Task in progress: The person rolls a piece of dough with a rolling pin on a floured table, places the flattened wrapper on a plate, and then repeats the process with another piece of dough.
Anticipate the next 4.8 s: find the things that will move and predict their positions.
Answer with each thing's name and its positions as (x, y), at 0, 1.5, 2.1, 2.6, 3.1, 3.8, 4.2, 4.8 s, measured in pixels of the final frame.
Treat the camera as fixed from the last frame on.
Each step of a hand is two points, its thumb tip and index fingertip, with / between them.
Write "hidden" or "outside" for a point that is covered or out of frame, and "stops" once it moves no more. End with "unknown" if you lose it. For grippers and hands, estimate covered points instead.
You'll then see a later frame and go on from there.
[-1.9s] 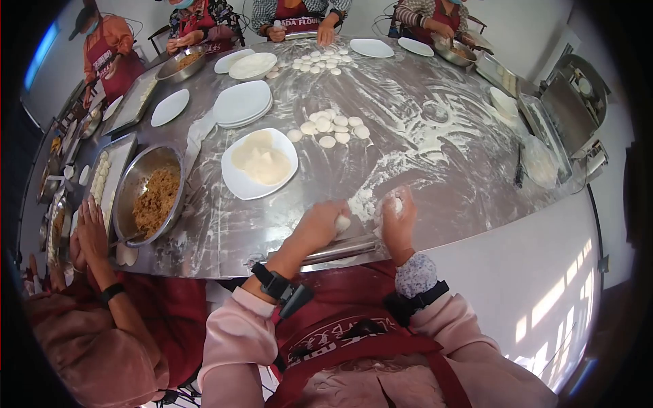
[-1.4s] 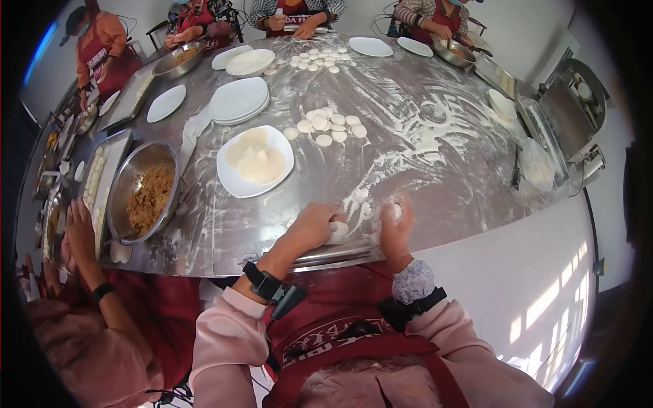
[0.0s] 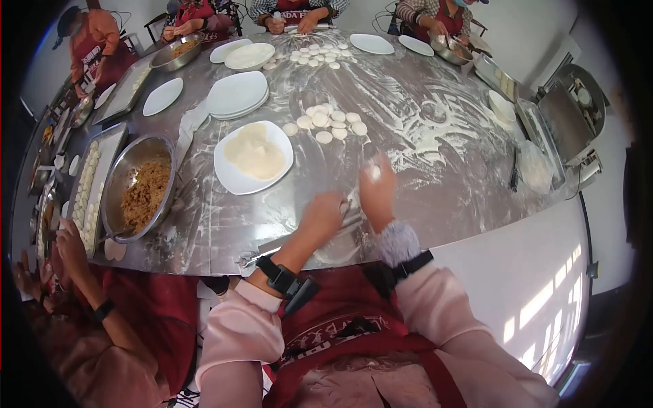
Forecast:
steel rolling pin: (308, 236) (328, 257) (318, 244) (315, 239) (314, 237) (330, 253) (322, 253) (327, 250)
round dough piece: (339, 218) (339, 231) (342, 224) (342, 224) (344, 238) (341, 229) (340, 230) (258, 156)
round dough piece: (323, 137) (323, 137) (323, 137) (323, 137) (323, 137) (323, 137) (323, 137) (326, 152)
left hand: (343, 206)/(341, 202) (332, 218)/(335, 211) (342, 216)/(345, 210) (336, 215)/(341, 208) (344, 214)/(347, 206) (335, 223)/(338, 218) (337, 223)/(338, 211) (331, 149)/(330, 130)
right hand: (369, 169)/(375, 165) (385, 203)/(386, 200) (376, 183)/(382, 178) (371, 175)/(375, 170) (370, 170)/(379, 159) (387, 203)/(399, 191) (384, 201)/(387, 195) (381, 191)/(386, 189)

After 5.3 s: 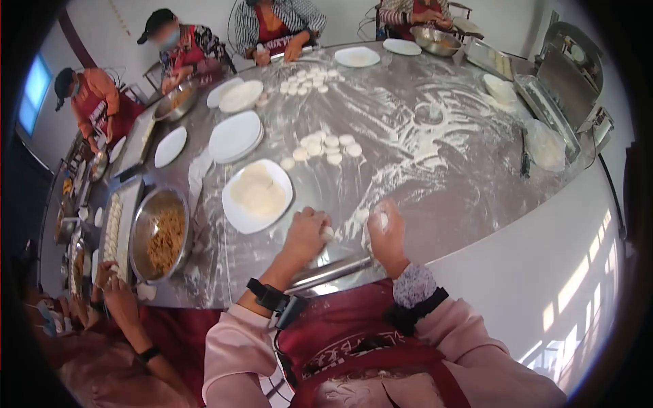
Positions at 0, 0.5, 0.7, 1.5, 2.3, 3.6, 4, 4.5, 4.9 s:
steel rolling pin: (326, 274) (324, 283) (314, 265) (314, 261) (328, 277) (328, 282) (324, 275) (326, 277) (317, 268)
round dough piece: (326, 234) (346, 257) (345, 241) (349, 253) (347, 255) (342, 253) (343, 251) (343, 252) (343, 266)
left hand: (327, 236)/(323, 225) (340, 251)/(340, 245) (344, 237)/(343, 233) (341, 237)/(339, 234) (334, 247)/(336, 243) (332, 242)/(335, 235) (333, 241)/(337, 235) (332, 241)/(335, 235) (335, 236)/(338, 231)
right hand: (372, 215)/(376, 212) (369, 226)/(373, 224) (357, 193)/(361, 193) (354, 193)/(361, 188) (375, 223)/(379, 218) (377, 225)/(381, 225) (372, 217)/(377, 215) (373, 221)/(378, 218) (364, 204)/(367, 199)

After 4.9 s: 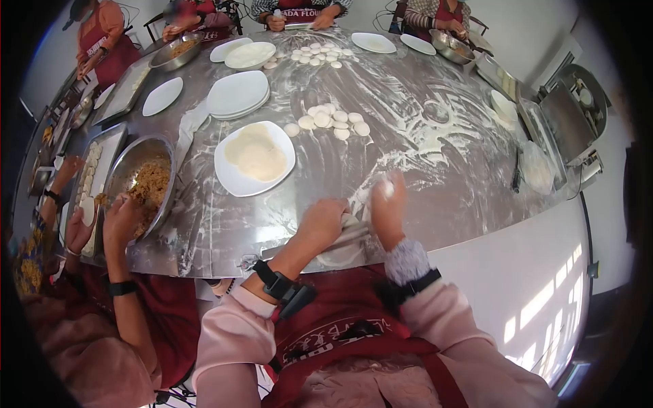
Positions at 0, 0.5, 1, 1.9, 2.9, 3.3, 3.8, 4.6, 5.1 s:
steel rolling pin: (318, 243) (320, 250) (323, 253) (320, 256) (326, 254) (331, 260) (330, 256) (329, 252) (330, 257)
round dough piece: (341, 245) (343, 242) (270, 151) (259, 157) stops
round dough piece: (291, 130) (291, 130) (291, 130) (283, 233) (346, 233) stops
left hand: (339, 212)/(343, 207) (343, 219)/(343, 210) (274, 146)/(264, 126) (291, 229)/(286, 222) (343, 227)/(340, 224) (338, 227)/(336, 223) (341, 228)/(340, 225) (340, 220)/(343, 213) (340, 216)/(343, 210)
right hand: (378, 182)/(381, 178) (380, 186)/(387, 182) (388, 198)/(391, 199) (389, 199)/(391, 199) (384, 199)/(388, 195) (386, 201)/(390, 197) (384, 202)/(388, 198) (383, 201)/(387, 195) (384, 204)/(388, 202)

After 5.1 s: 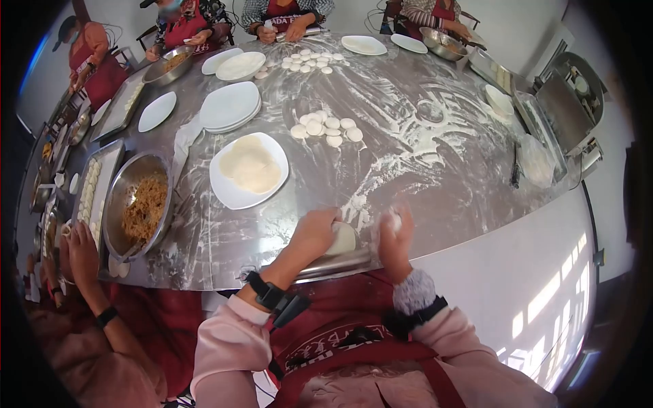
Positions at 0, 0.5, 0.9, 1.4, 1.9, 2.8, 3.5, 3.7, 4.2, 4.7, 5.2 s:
round dough piece: (341, 239) (338, 242) (338, 239) (336, 242) (338, 242) (265, 162) (248, 172) stops
round dough piece: (299, 132) (299, 132) (299, 132) (299, 132) (299, 132) (299, 132) (330, 230) (334, 242) stops
left hand: (335, 225)/(337, 218) (332, 230)/(334, 221) (331, 226)/(335, 220) (331, 227)/(333, 221) (329, 229)/(332, 222) (277, 158)/(262, 134) (326, 229)/(329, 220) (333, 235)/(334, 231) (336, 231)/(335, 228) (331, 231)/(330, 228) (329, 233)/(328, 228)
right hand: (378, 210)/(382, 208) (382, 219)/(386, 216) (378, 211)/(383, 207) (383, 220)/(385, 215) (385, 221)/(389, 213) (382, 209)/(385, 207) (385, 209)/(385, 210) (386, 217)/(388, 217) (381, 220)/(386, 208) (384, 221)/(387, 217) (379, 209)/(383, 207)

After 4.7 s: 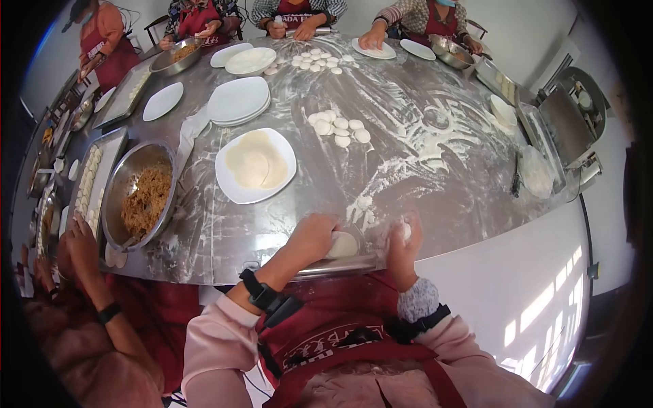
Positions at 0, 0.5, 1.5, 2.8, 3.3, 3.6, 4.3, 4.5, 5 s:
steel rolling pin: (333, 268) (331, 267) (323, 250) (330, 263) (327, 261) (329, 263) (323, 264) (332, 261) (357, 255)
round dough piece: (343, 245) (344, 241) (347, 240) (342, 238) (342, 234) (340, 238) (290, 196) (270, 157) (257, 164)
left hand: (337, 230)/(336, 227) (335, 232)/(334, 227) (345, 226)/(348, 220) (334, 227)/(338, 224) (334, 224)/(337, 219) (339, 224)/(341, 220) (285, 190)/(282, 172) (286, 158)/(278, 135) (366, 137)/(359, 116)
right hand: (391, 222)/(394, 218) (386, 210)/(390, 208) (378, 189)/(383, 186) (388, 213)/(393, 209) (384, 205)/(387, 200) (387, 212)/(391, 207) (393, 214)/(393, 211) (388, 208)/(391, 205) (390, 214)/(393, 211)

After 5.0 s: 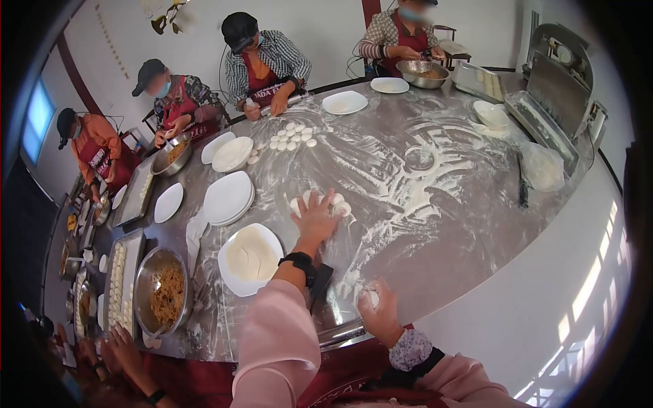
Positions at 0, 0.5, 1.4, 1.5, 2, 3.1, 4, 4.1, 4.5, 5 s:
steel rolling pin: (332, 337) (318, 340) (306, 324) (320, 337) (320, 344) (307, 324) (305, 327) stops
bunch of dough pieces: (314, 206) (315, 274) (291, 278) stops
round dough piece: hidden (325, 282) (329, 301) (330, 317) (334, 318) (336, 316) (332, 321) stops
left hand: (342, 212)/(332, 192) (322, 289)/(331, 273) (329, 300)/(326, 297) (324, 308)/(323, 304) (326, 310)/(324, 305) (327, 300)/(327, 293) (327, 302)/(329, 295) stops
right hand: (360, 295)/(365, 290) (359, 293)/(362, 289) (343, 265)/(350, 254) (361, 282)/(367, 271) (363, 296)/(368, 285) (340, 263)/(345, 255) (343, 262)/(350, 260) (348, 269)/(353, 268) (342, 265)/(347, 258) (345, 269)/(350, 261)

